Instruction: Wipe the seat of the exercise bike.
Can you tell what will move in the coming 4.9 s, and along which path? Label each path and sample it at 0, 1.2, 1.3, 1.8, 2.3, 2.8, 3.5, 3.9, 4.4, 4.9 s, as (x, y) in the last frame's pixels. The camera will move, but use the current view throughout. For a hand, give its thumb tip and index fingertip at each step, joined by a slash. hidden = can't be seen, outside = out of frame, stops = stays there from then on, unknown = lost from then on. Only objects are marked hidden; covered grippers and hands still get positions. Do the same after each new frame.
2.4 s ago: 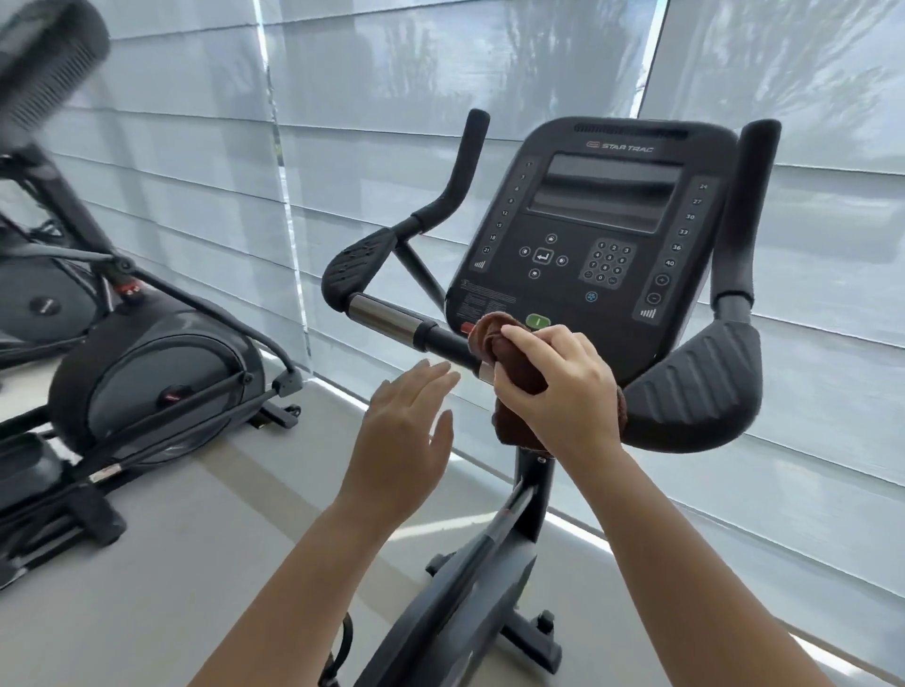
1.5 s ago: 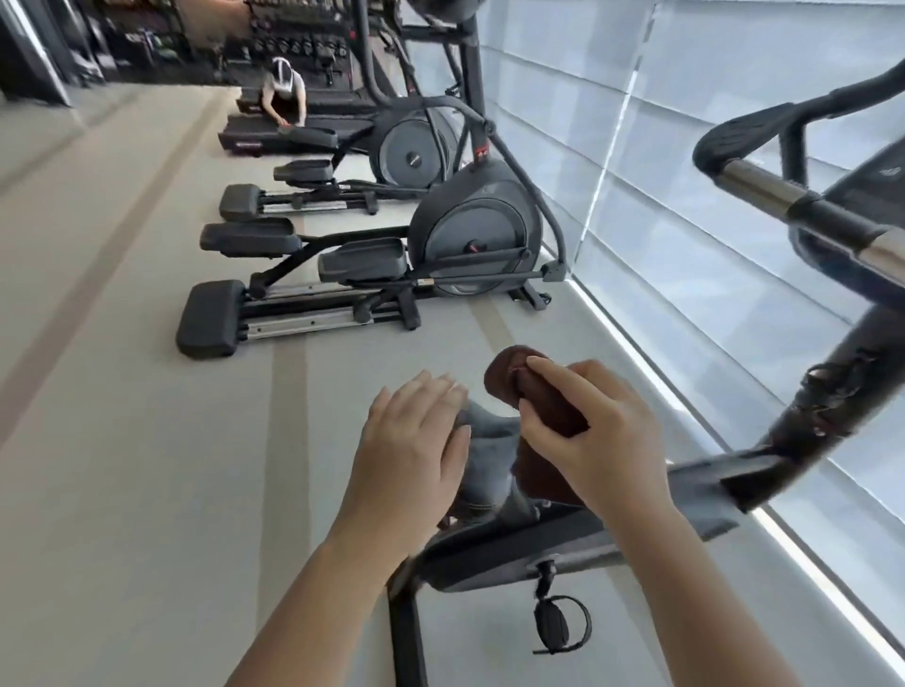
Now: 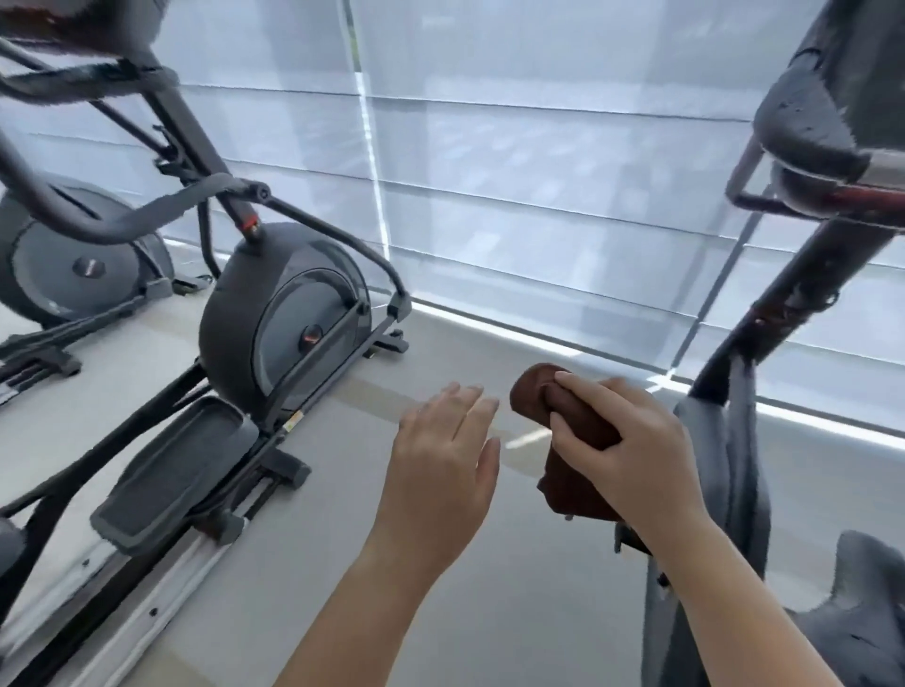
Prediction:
brown cleaning cloth: (573, 439) (711, 120) (724, 92) outside outside outside outside (811, 7) outside outside
left hand: (490, 436)/(490, 402) (681, 138)/(699, 108) (698, 114)/(719, 82) (780, 33)/outside outside outside outside outside outside outside
right hand: (554, 419)/(556, 378) (710, 100)/(732, 87) (722, 75)/(745, 57) outside outside outside outside (807, 19)/outside outside outside

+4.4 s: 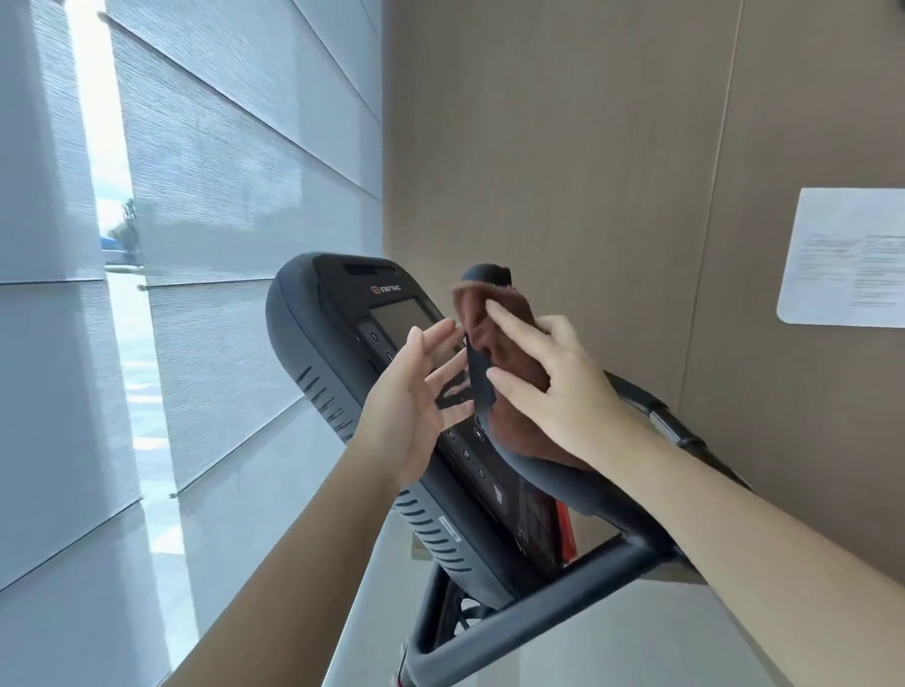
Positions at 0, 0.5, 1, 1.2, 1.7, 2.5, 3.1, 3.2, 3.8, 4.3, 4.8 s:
brown cleaning cloth: (512, 368) (546, 326) (573, 376) (522, 338) (601, 420) (623, 514) (642, 515) (663, 511) (780, 541) (787, 545) (816, 535)
left hand: (422, 326)/(465, 318) (456, 349)/(464, 317) (488, 386)/(476, 319) (489, 391)/(482, 324) (496, 417)/(496, 362) (523, 470)/(522, 430) (535, 476)/(529, 437) (534, 476)/(530, 435) (670, 553)/(649, 498) (679, 548)/(655, 500) (665, 547)/(656, 497)
right hand: (487, 371)/(483, 301) (528, 294)/(535, 241) (542, 340)/(529, 290) (498, 306)/(489, 245) (557, 377)/(526, 337) (580, 447)/(552, 401) (605, 461)/(580, 427) (631, 493)/(604, 451) (731, 524)/(691, 478) (744, 542)/(705, 504) (781, 532)/(729, 498)

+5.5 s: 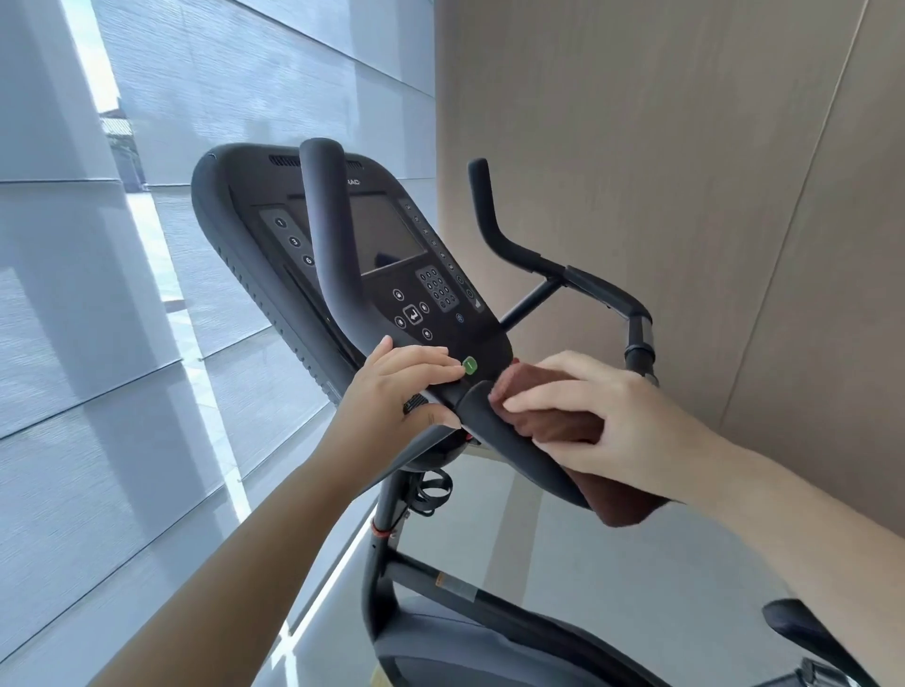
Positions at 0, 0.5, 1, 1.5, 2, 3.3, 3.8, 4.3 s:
brown cleaning cloth: (574, 432) (598, 461) (537, 439) (514, 417) (506, 400) (665, 435) (677, 458) (660, 438)
left hand: (459, 411)/(461, 371) (463, 411)/(462, 373) (466, 413)/(461, 374) (467, 412)/(460, 376) (453, 394)/(461, 371) (492, 448)/(489, 402) (528, 464)/(485, 406) (535, 454)/(478, 404)
right hand: (537, 441)/(502, 407) (560, 463)/(527, 427) (508, 397)/(513, 359) (489, 409)/(518, 364) (479, 409)/(492, 372) (627, 428)/(602, 397) (653, 466)/(629, 445) (625, 452)/(600, 435)

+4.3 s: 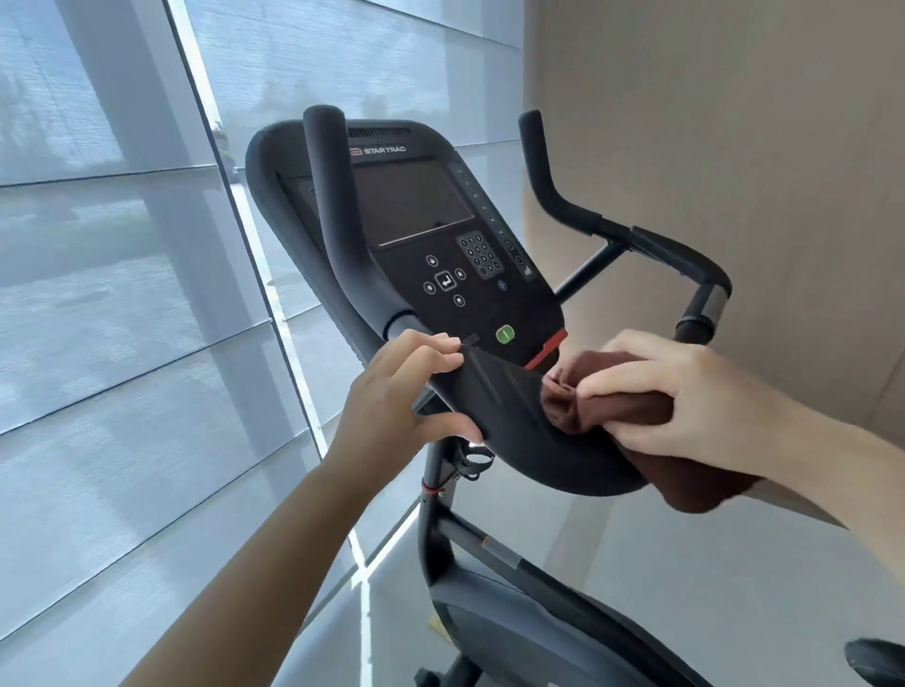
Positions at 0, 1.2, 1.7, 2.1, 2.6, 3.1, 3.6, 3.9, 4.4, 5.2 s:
brown cleaning cloth: (636, 418) (705, 409) (641, 445) (750, 565) outside outside outside outside outside outside
left hand: (495, 421)/(455, 367) (602, 472)/(561, 412) (594, 476)/(561, 443) (647, 580)/(614, 565) outside outside outside outside outside outside
right hand: (597, 429)/(564, 407) (687, 422)/(667, 399) (622, 456)/(611, 417) (706, 556)/(688, 494) outside outside outside outside outside outside

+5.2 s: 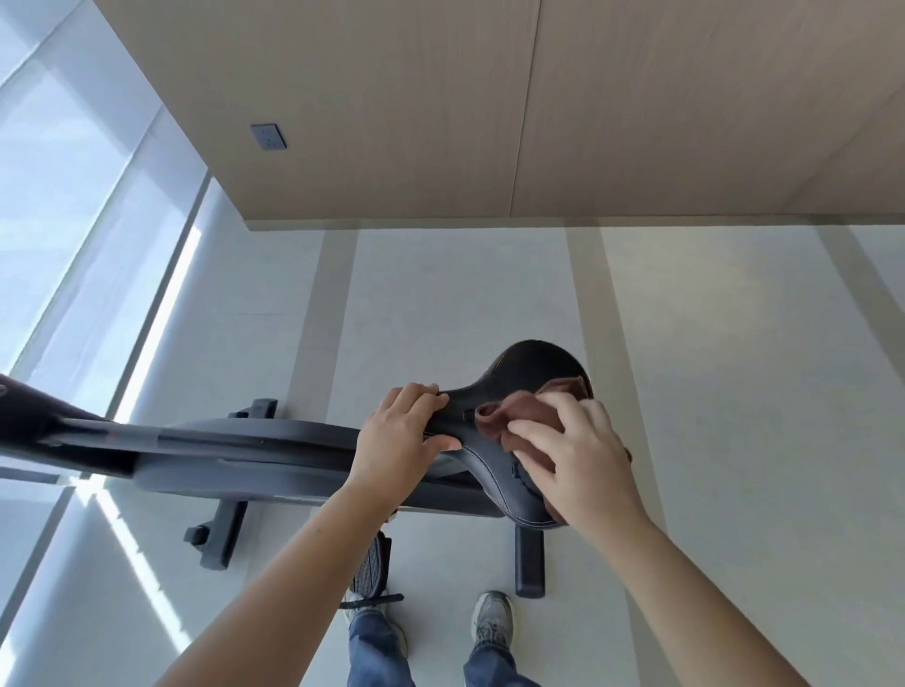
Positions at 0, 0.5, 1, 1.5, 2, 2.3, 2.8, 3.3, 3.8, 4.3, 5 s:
brown cleaning cloth: (534, 422) (508, 427) (489, 431) (520, 445) (555, 449) (544, 361) (572, 373) (576, 401) (512, 401) (568, 481) (596, 407)
left hand: (455, 441)/(439, 398) (396, 436)/(369, 389) (371, 467)/(346, 419) (408, 451)/(386, 392) (472, 446)/(463, 378) (470, 451)/(458, 383) (470, 451)/(458, 389) (462, 443)/(463, 387) (449, 439)/(465, 389) (457, 440)/(462, 391) (462, 443)/(471, 384)
right hand: (519, 449)/(515, 430) (488, 464)/(490, 444) (482, 468)/(472, 442) (512, 479)/(498, 452) (534, 463)/(533, 439) (528, 343)/(528, 323) (563, 352)/(568, 334) (564, 395)/(575, 397) (485, 402)/(489, 398) (562, 458)/(576, 431) (577, 390)/(576, 361)

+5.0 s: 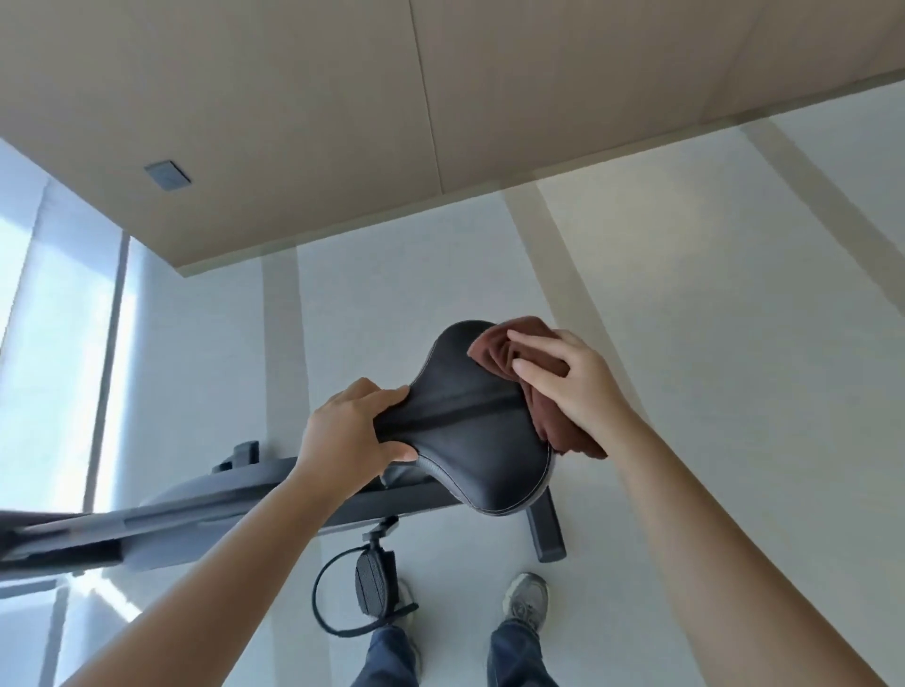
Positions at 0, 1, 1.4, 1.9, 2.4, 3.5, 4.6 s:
brown cleaning cloth: (534, 375) (507, 335) (539, 395) (541, 483) (514, 492) (340, 446) (415, 443)
left hand: (413, 448)/(408, 385) (416, 447)/(404, 384) (414, 448)/(405, 387) (416, 444)/(407, 383) (415, 445)/(410, 387) (325, 548)/(270, 508) (393, 639)/(341, 594)
right hand: (512, 363)/(502, 333) (473, 328)/(461, 316) (518, 381)/(512, 358) (550, 445)/(547, 432) (503, 474)/(524, 453) (346, 477)/(329, 466) (419, 494)/(418, 484)

